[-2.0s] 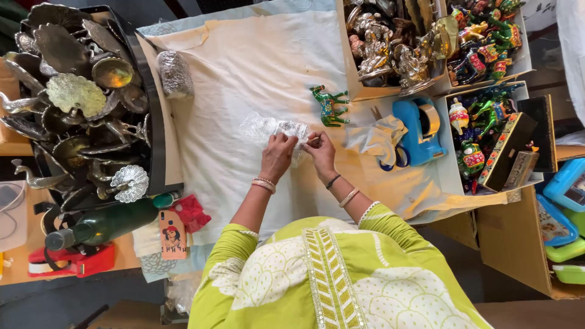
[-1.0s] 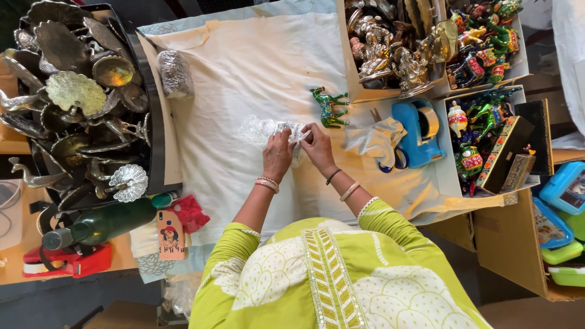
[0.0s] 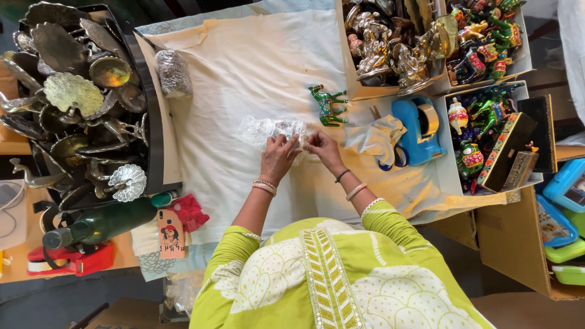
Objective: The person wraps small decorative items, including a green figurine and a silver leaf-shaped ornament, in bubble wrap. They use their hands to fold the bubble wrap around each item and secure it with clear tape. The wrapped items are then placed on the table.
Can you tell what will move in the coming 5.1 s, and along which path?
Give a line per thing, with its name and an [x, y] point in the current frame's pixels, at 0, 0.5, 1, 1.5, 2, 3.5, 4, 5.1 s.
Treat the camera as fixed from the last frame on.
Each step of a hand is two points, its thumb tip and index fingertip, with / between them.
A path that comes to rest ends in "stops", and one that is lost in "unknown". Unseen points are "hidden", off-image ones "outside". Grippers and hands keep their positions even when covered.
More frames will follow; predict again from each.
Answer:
right hand: [305, 145]/[310, 142] [299, 147]/[306, 146] [300, 146]/[308, 139] [342, 139]/[356, 123] [380, 145]/[384, 141] [443, 149]/[444, 151] [443, 155]/[444, 156] [301, 143]/[304, 140]

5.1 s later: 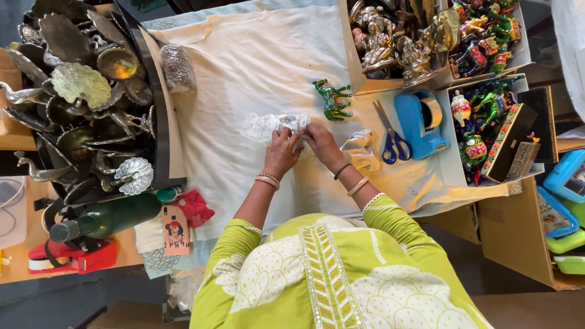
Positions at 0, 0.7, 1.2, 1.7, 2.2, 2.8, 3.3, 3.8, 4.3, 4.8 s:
left hand: [301, 148]/[302, 131] [302, 147]/[302, 129] [303, 145]/[305, 135] [303, 144]/[305, 135] [304, 143]/[305, 135] [303, 146]/[305, 135] [301, 146]/[305, 135] [271, 151]/[250, 144] [272, 138]/[269, 132] [286, 123]/[286, 114]
right hand: [304, 135]/[307, 133] [306, 129]/[306, 126] [306, 128]/[307, 126] [304, 126]/[304, 127] [303, 128]/[305, 115] [309, 128]/[311, 120] [317, 110]/[318, 103] [290, 127]/[293, 108] [289, 129]/[283, 121] [282, 126]/[287, 119]

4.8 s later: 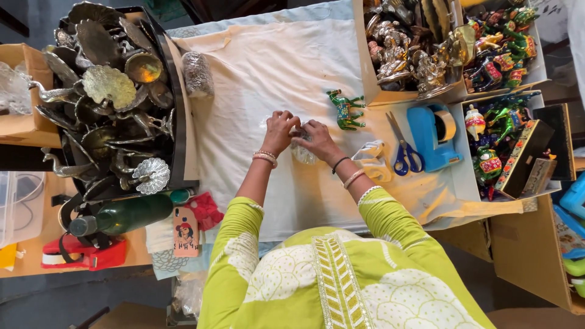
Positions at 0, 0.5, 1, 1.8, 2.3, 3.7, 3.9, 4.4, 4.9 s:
bubble-wrapped ornament: [297, 137] [291, 140] [302, 138] [313, 139] [316, 137] [318, 145] stops
left hand: [297, 135]/[298, 127] [292, 151]/[279, 143] [305, 148]/[294, 129] [313, 137]/[313, 124] [309, 135]/[307, 129] [317, 141]/[323, 126] [318, 138]/[313, 115] [318, 141]/[314, 124] [319, 145]/[317, 126]
right hand: [294, 138]/[299, 131] [299, 138]/[303, 133] [309, 149]/[314, 126] [316, 140]/[319, 123] [317, 138]/[317, 117] [325, 141]/[323, 137] [324, 144]/[322, 141] [326, 135]/[336, 122] [323, 146]/[317, 123]

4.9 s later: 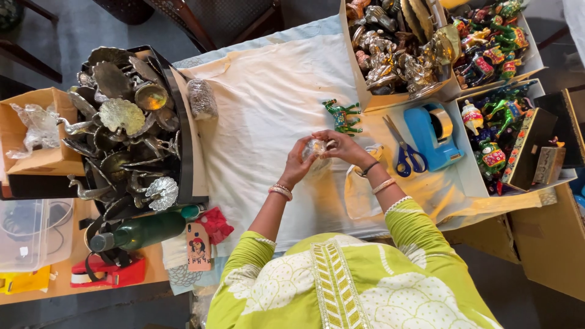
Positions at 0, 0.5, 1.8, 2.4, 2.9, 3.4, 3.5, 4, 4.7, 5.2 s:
left hand: [317, 154]/[313, 137] [321, 156]/[315, 139] [312, 148]/[305, 134] [311, 146]/[304, 134] [313, 148]/[304, 134] [313, 146]/[303, 128] [314, 145]/[305, 128] stops
right hand: [321, 155]/[313, 134] [326, 154]/[319, 140] [312, 145]/[307, 133] [311, 145]/[303, 131] [350, 154]/[348, 145] [461, 154]/[461, 150] [454, 153]/[452, 147] [317, 147]/[312, 124] [316, 150]/[309, 133] [315, 148]/[309, 130]

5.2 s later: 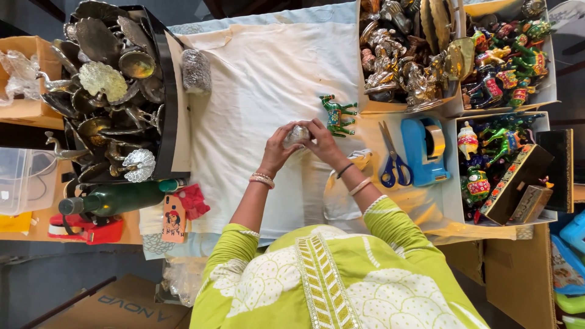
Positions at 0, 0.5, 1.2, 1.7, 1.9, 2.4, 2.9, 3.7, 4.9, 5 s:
right hand: [302, 140]/[298, 121] [303, 141]/[299, 123] [304, 138]/[303, 125] [306, 136]/[304, 125] [306, 134]/[305, 124] [431, 167]/[433, 160] [444, 169]/[448, 170] [436, 179]/[436, 178] [313, 143]/[315, 143] [309, 139]/[311, 139]

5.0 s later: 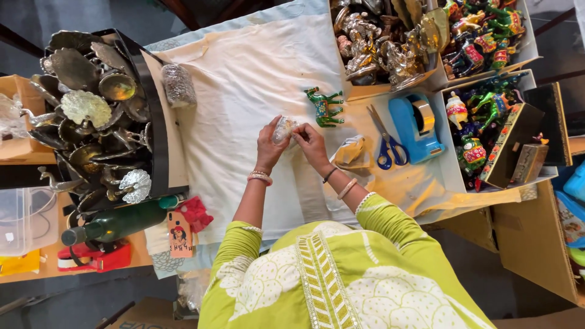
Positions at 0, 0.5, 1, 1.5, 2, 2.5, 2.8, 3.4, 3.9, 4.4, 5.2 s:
left hand: [289, 137]/[280, 114] [287, 140]/[282, 116] [291, 135]/[282, 114] [291, 135]/[281, 114] [294, 139]/[279, 112] [291, 129]/[280, 109] [285, 139]/[269, 113] [287, 152]/[270, 136] [270, 158]/[273, 144] [279, 147]/[276, 141] [279, 156]/[278, 143]
right hand: [293, 134]/[295, 134] [294, 135]/[305, 127] [290, 135]/[299, 131] [294, 139]/[299, 130] [298, 130]/[300, 131] [292, 125]/[294, 112] [284, 116]/[284, 105] [286, 125]/[279, 119] [287, 137]/[281, 126] [290, 138]/[280, 128] [287, 152]/[281, 135]

